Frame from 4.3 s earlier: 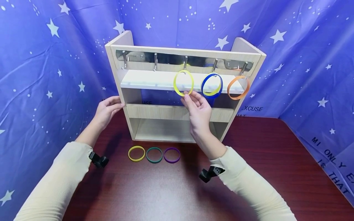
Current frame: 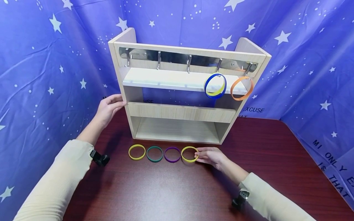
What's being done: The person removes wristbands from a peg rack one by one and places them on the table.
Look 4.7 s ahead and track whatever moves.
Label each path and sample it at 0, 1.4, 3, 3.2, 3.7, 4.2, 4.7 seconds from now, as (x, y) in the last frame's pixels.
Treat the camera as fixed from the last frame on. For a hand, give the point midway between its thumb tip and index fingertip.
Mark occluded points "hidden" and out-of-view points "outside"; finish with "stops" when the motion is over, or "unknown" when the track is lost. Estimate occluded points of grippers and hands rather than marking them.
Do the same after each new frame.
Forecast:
right hand: (199, 154) (198, 154) (200, 154) (200, 153) (204, 143) (211, 128) (215, 113)

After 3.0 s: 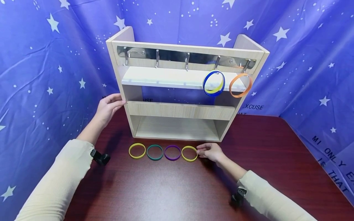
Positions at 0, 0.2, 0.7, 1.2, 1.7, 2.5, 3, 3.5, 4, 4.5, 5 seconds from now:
blue silicone wristband: (214, 83) (214, 83) (214, 83) (214, 83) (214, 83) (215, 84) (216, 83) (217, 82) (208, 92) (195, 118) (190, 132)
right hand: (199, 151) (200, 151) (203, 141) (210, 125) (214, 111) (222, 96) (227, 90) (229, 86) (221, 96) (208, 118) (202, 131)

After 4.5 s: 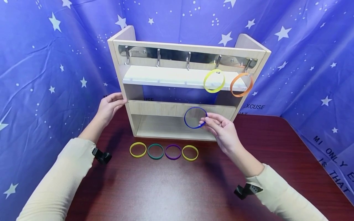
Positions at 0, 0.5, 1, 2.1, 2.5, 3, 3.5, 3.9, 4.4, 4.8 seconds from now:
blue silicone wristband: (196, 117) (191, 131) (192, 136) (204, 147) (206, 152) stops
right hand: (208, 118) (203, 131) (203, 137) (213, 147) (215, 150) stops

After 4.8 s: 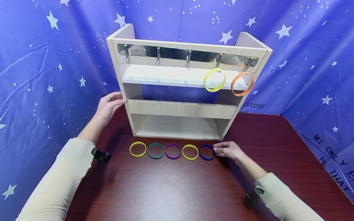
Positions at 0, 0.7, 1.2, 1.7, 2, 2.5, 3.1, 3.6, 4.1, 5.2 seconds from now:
yellow silicone wristband: (215, 80) (215, 80) (215, 80) (215, 80) (214, 80) (213, 81) (216, 78) (214, 82) (197, 113) (206, 143)
right hand: (216, 149) (217, 134) (217, 115) (217, 98) (221, 94) (224, 91) (229, 83) (228, 85) (210, 110) (216, 142)

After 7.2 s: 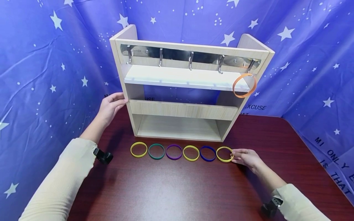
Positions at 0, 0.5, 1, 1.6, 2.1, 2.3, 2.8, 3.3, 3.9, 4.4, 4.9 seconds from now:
right hand: (234, 154) (236, 154) (237, 151) (238, 130) (242, 114) (245, 105) (257, 91) (258, 87) (256, 90) (258, 87) (264, 83)

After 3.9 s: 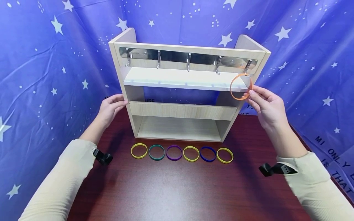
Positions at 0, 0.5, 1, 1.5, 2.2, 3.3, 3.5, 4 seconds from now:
orange silicone wristband: (241, 87) (242, 86) (247, 82) (245, 86) (246, 86) (218, 125) (216, 133) (219, 141)
right hand: (253, 90) (255, 87) (260, 82) (258, 86) (258, 86) (231, 124) (227, 132) (228, 141)

